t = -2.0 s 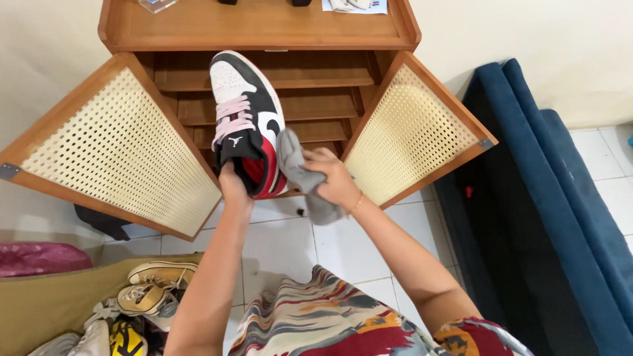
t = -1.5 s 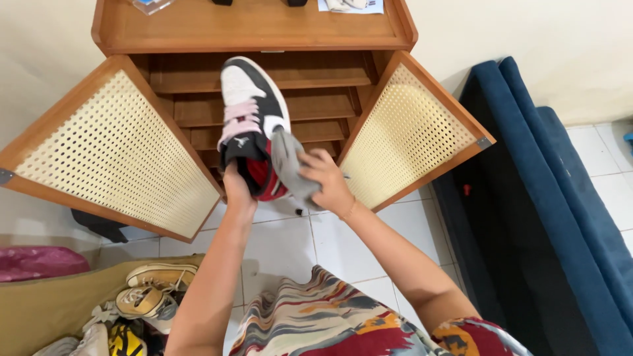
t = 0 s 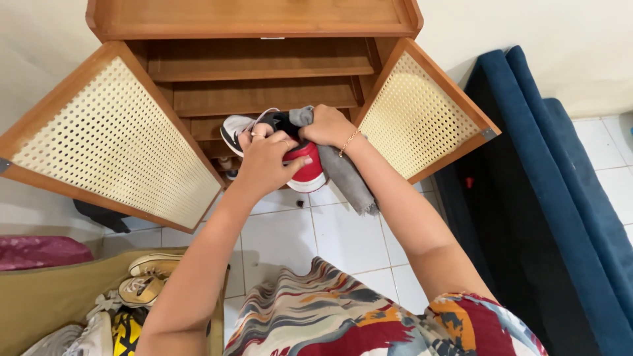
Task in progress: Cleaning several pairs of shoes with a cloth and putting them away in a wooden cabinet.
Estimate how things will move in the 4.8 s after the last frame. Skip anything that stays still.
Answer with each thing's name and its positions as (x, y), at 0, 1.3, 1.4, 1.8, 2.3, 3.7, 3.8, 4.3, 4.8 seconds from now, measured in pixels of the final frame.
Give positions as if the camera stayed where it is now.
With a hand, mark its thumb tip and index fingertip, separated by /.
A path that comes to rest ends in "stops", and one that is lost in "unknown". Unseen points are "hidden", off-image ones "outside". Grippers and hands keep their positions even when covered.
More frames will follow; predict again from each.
red, black and white sneaker: (277, 146) (272, 154) (274, 154) (265, 141) (266, 95) (254, 128) (257, 126) (252, 122) (270, 143)
grey cloth: (338, 166) (305, 160) (310, 140) (302, 148) (274, 124) (312, 161) (318, 149) (310, 153) (335, 168)
left hand: (307, 162)/(295, 148) (251, 123)/(251, 134) (251, 121)/(250, 133) (249, 113)/(248, 118) (247, 95)/(255, 102) (222, 116)/(233, 120) (218, 115)/(229, 116) (213, 115)/(225, 113) (257, 123)/(262, 124)
right hand: (303, 134)/(314, 129) (321, 170)/(307, 152) (323, 150)/(311, 126) (316, 163)/(304, 140) (280, 162)/(266, 132) (317, 169)/(311, 152) (321, 157)/(315, 137) (315, 177)/(307, 154) (332, 151)/(330, 123)

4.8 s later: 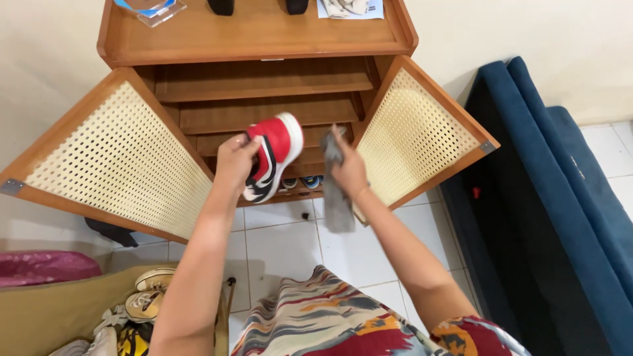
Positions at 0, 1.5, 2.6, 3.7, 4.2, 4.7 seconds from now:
red, black and white sneaker: (271, 155) (266, 124) (268, 124) (273, 139) (273, 142) (278, 152)
grey cloth: (335, 178) (313, 130) (292, 144) (318, 123) (316, 105) (306, 108)
left hand: (257, 137)/(263, 137) (257, 161)/(245, 140) (257, 162)/(245, 140) (252, 176)/(245, 152) (251, 178)/(245, 154) (253, 184)/(249, 158)
right hand: (332, 162)/(329, 134) (316, 147)/(316, 114) (311, 168)/(290, 154) (326, 137)/(317, 125) (324, 122)/(312, 107) (310, 110)/(296, 89)

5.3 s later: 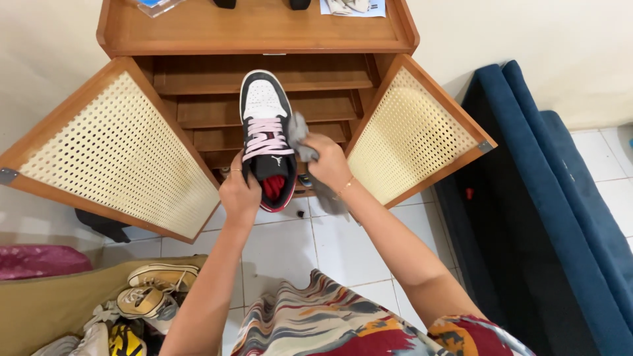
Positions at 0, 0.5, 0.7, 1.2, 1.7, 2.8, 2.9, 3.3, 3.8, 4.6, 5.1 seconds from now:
red, black and white sneaker: (267, 138) (288, 161) (295, 164) (310, 180) (313, 187) (309, 171) (309, 172) (307, 170) (307, 168) (293, 257) (293, 257)
grey cloth: (305, 146) (345, 209) (351, 222) (361, 227) (353, 235) (328, 204) (332, 204) (338, 206) (332, 216) (322, 216) (296, 204)
left hand: (247, 171)/(241, 148) (270, 180)/(261, 168) (284, 186)/(275, 174) (302, 196)/(295, 192) (303, 210)/(298, 194) (294, 173)/(292, 169) (292, 172)/(289, 168) (294, 172)/(286, 169) (301, 180)/(298, 165) (298, 186)/(290, 169) (285, 195)/(280, 188)
right hand: (315, 156)/(304, 138) (305, 187)/(323, 185) (308, 194)/(325, 198) (323, 204)/(333, 206) (320, 214)/(327, 217) (323, 182)/(316, 167) (321, 187)/(314, 172) (313, 191)/(310, 179) (313, 188)/(316, 177) (312, 189)/(318, 170) (295, 180)/(294, 168)

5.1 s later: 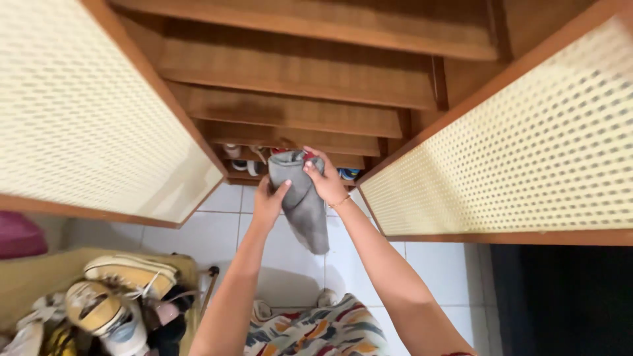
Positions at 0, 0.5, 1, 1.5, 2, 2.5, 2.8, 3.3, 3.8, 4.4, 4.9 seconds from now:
grey cloth: (301, 196) (184, 257) outside outside outside outside outside outside outside (46, 292) (261, 203)
white sneaker: hidden outside outside outside outside outside outside outside outside (147, 258) (223, 243)
left hand: (288, 182)/(283, 170) (121, 249)/(131, 235) outside outside outside outside outside outside outside (125, 313)/(79, 293) (177, 290)/(161, 261)
right hand: (305, 164)/(305, 148) (192, 242)/(188, 227) (72, 334)/(37, 305) outside outside outside outside outside outside (56, 320)/outside (274, 232)/(244, 206)

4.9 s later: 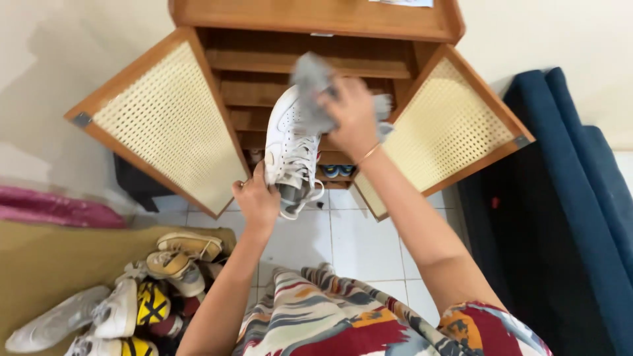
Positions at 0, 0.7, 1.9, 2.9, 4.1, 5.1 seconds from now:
grey cloth: (321, 97) (343, 70) (333, 128) (330, 114) (338, 124) (338, 90)
white sneaker: (293, 148) (309, 127) (294, 105) (302, 106) (314, 147) (304, 137)
left hand: (267, 181)/(261, 158) (280, 163)/(280, 139) (281, 141)/(282, 129) (286, 135)/(282, 127) (319, 133)/(315, 123) (282, 93)/(296, 98)
right hand: (326, 117)/(315, 95) (356, 89)/(344, 53) (353, 152)/(332, 124) (320, 138)/(329, 99) (349, 147)/(332, 122) (356, 118)/(344, 85)

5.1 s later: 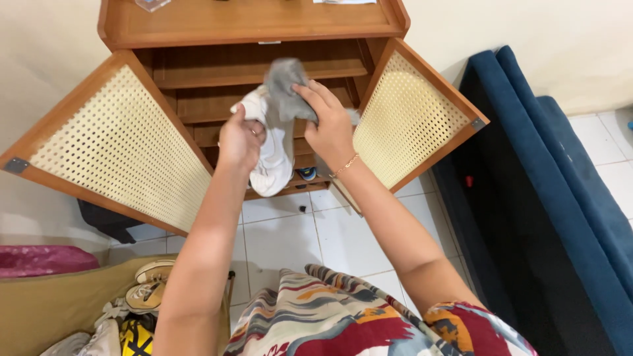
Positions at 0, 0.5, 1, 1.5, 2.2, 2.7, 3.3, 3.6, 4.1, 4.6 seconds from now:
grey cloth: (290, 94) (313, 131) (301, 101) (312, 88) (305, 107) (322, 157) (330, 154) (325, 137) (315, 175) (329, 177)
white sneaker: (269, 146) (264, 113) (277, 158) (274, 126) (262, 121) (259, 119) (260, 106) (255, 136) (269, 106) (264, 118)
left hand: (239, 105)/(254, 108) (222, 92)/(245, 87) (231, 99)/(270, 95) (248, 103)/(253, 101) (223, 109)/(233, 102) (221, 118)/(231, 109) (221, 104)/(228, 97) (280, 137)/(273, 124) (277, 155)/(287, 145) (250, 160)/(235, 138)
right hand: (313, 120)/(295, 88) (324, 143)/(316, 122) (277, 121)/(261, 100) (324, 116)/(317, 85) (319, 136)/(304, 109) (331, 168)/(317, 150) (335, 160)/(326, 144) (327, 101)/(325, 84) (297, 129)/(303, 113) (309, 153)/(314, 137)

